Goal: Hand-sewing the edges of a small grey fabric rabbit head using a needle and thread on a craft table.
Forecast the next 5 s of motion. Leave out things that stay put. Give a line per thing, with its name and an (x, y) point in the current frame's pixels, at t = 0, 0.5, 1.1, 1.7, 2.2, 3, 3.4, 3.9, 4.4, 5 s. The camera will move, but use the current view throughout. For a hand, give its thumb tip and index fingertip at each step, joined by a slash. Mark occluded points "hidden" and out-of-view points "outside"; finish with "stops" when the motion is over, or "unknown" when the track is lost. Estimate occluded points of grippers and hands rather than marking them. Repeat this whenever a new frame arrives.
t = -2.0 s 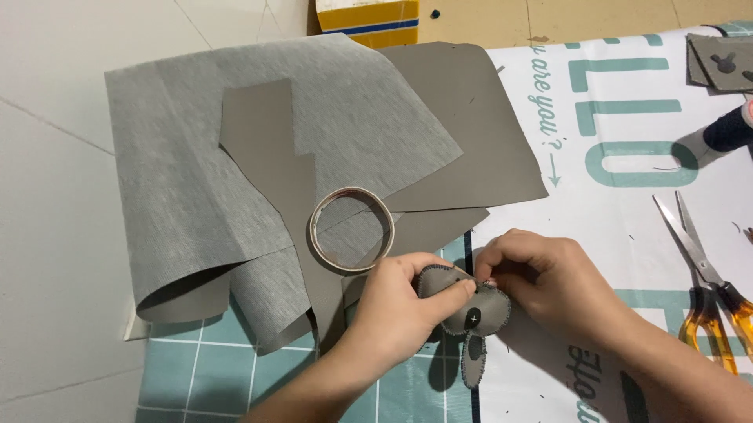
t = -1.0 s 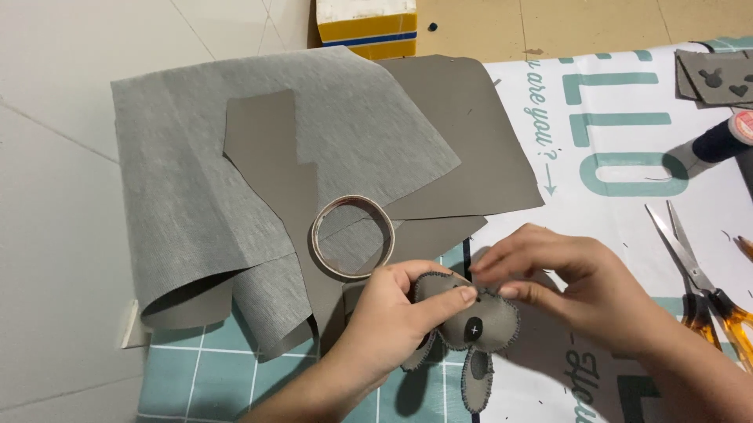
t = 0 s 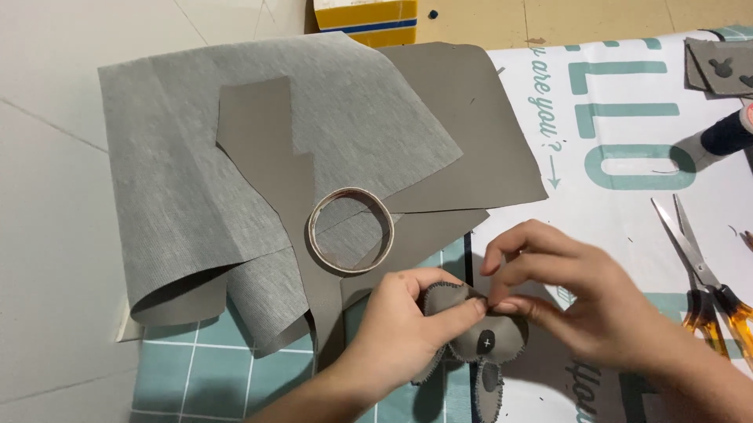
grey fabric rabbit head: (478, 330) (479, 332) (484, 343) (510, 385) (467, 310) (447, 258) (457, 283) (486, 234) (492, 228) (488, 227)
sewing needle with dark thread: hidden hidden (518, 280) (544, 303) (515, 272) hidden hidden hidden hidden hidden
left hand: (485, 305)/(475, 310) (488, 305)/(476, 313) (497, 318)/(482, 317) (523, 363)/(533, 356) (475, 285)/(480, 279) (458, 240)/(448, 233) (490, 280)/(466, 256) (452, 221)/(467, 214) (439, 213)/(459, 204) (451, 218)/(457, 197)
right hand: (499, 299)/(498, 304) (505, 289)/(504, 313) (553, 233)/(546, 245) (564, 271)/(579, 221) (528, 243)/(511, 244) (477, 268)/(483, 278) (489, 263)/(494, 286) (522, 230)/(520, 257) (523, 227)/(522, 249) (516, 226)/(509, 245)

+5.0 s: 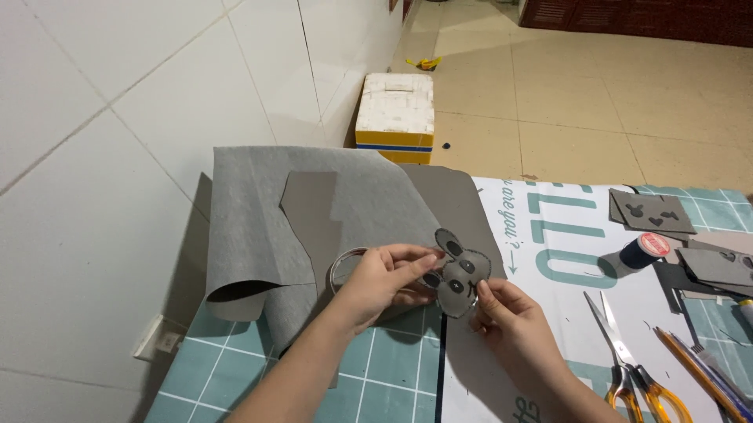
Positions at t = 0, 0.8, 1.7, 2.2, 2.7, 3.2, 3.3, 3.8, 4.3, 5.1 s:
grey fabric rabbit head: (460, 280) (448, 309) (452, 303) (451, 303) (451, 306) (460, 323) (462, 325) (459, 320) (458, 314) (454, 316)
sewing needle with dark thread: hidden hidden (482, 275) (471, 278) (469, 279) (504, 301) (504, 307) (508, 286) hidden hidden
left hand: (434, 261)/(441, 255) (432, 252)/(443, 278) (452, 287)/(452, 279) (441, 280)/(458, 282) (454, 288)/(463, 286) (467, 308)/(471, 304) (469, 305)/(474, 306) (462, 298)/(465, 301) (467, 291)/(463, 298) (462, 279)/(459, 304)
right hand: (482, 287)/(477, 300) (466, 302)/(475, 324) (515, 271)/(499, 273) (494, 283)/(482, 287) (484, 291)/(477, 291) (540, 263)/(529, 255) (532, 269)/(509, 254) (522, 270)/(513, 273) (478, 303)/(476, 311) (477, 300)/(475, 310)

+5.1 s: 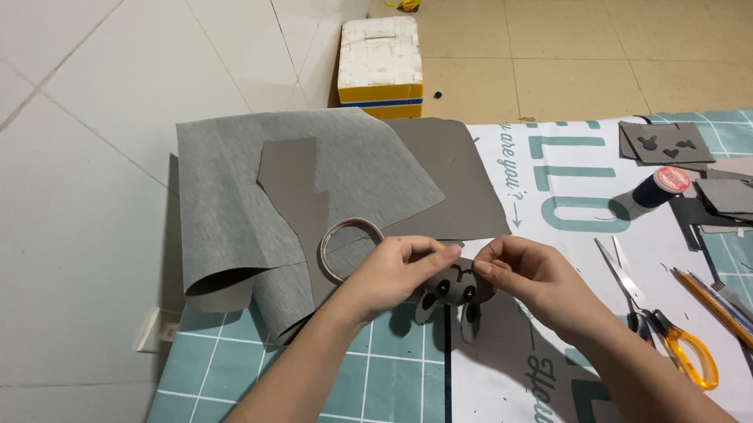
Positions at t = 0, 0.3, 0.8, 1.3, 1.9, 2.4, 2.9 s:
grey fabric rabbit head: (455, 286) (454, 284) (455, 282) (457, 263) (458, 263) (457, 277) (470, 311)
sewing needle with dark thread: hidden hidden hidden (486, 239) (489, 237) (503, 237) hidden
left hand: (460, 246)/(459, 272) (463, 266)/(458, 268) (458, 250)/(463, 257) (458, 273)/(458, 250) (460, 271)/(458, 246) (466, 269)/(457, 256) (484, 287)/(493, 265)
right hand: (480, 264)/(478, 275) (476, 262)/(474, 277) (478, 260)/(477, 273) (499, 248)/(487, 229) (508, 241)/(490, 218) (531, 222)/(521, 222) (488, 276)/(487, 267)

